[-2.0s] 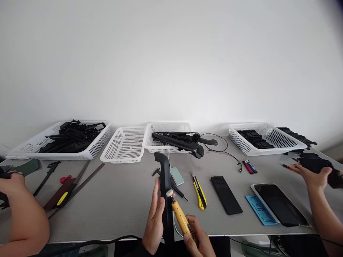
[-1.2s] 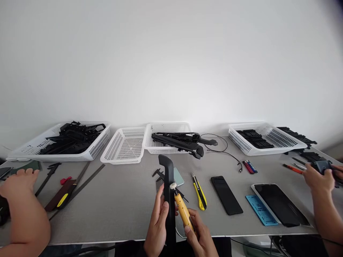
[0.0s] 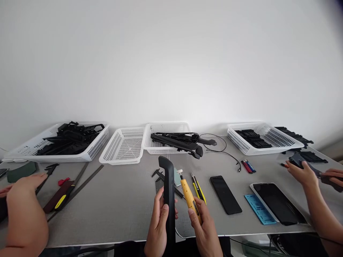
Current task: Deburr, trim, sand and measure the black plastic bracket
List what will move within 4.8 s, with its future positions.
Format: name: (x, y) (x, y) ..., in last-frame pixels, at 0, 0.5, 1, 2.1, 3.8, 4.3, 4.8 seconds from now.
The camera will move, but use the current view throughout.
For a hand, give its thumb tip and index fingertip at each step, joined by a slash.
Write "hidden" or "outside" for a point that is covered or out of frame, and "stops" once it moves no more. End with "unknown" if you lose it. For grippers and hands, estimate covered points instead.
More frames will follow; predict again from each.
long black plastic bracket: (169, 201) (170, 201) (168, 200) (167, 199) (163, 197) (159, 191) (130, 179)
yellow rotary tool: (189, 197) (186, 206) (193, 210) (185, 213) hidden (183, 227) (188, 224)
left hand: (165, 201)/(164, 188) (165, 201)/(164, 187) (164, 201)/(163, 186) (163, 201)/(161, 187) (156, 192)/(155, 178) (153, 183)/(150, 172) (118, 170)/(108, 164)
right hand: (190, 211)/(189, 200) (190, 221)/(186, 206) (194, 226)/(191, 211) (187, 225)/(184, 212) unknown

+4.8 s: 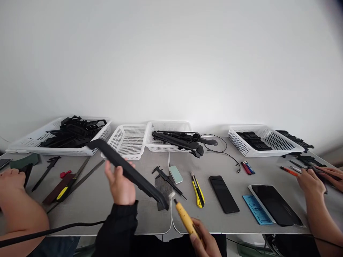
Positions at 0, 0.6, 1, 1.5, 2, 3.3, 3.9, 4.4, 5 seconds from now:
long black plastic bracket: (131, 173) (153, 201) (156, 207) (153, 201) (151, 197) (164, 193) (151, 194) (161, 192) (175, 189)
yellow rotary tool: (186, 219) (185, 189) (187, 187) (186, 181) (188, 186) stops
gray sandpaper sheet: (163, 188) (163, 188) (163, 188) (163, 188) (164, 179) (167, 171) (160, 213) (177, 179) (180, 155)
left hand: (120, 164)/(111, 158) (151, 185)/(146, 178) (156, 204)/(157, 200) (149, 190)/(150, 181) (146, 181)/(147, 172) (162, 187)/(164, 185) (143, 176)/(148, 175) unknown
right hand: (194, 229)/(188, 218) (184, 197)/(185, 192) (188, 199)/(189, 188) (179, 195)/(176, 187) (170, 185)/(169, 186) (163, 178)/(157, 168) (170, 238)/(160, 225) (188, 199)/(180, 196) (182, 152)/(177, 151)

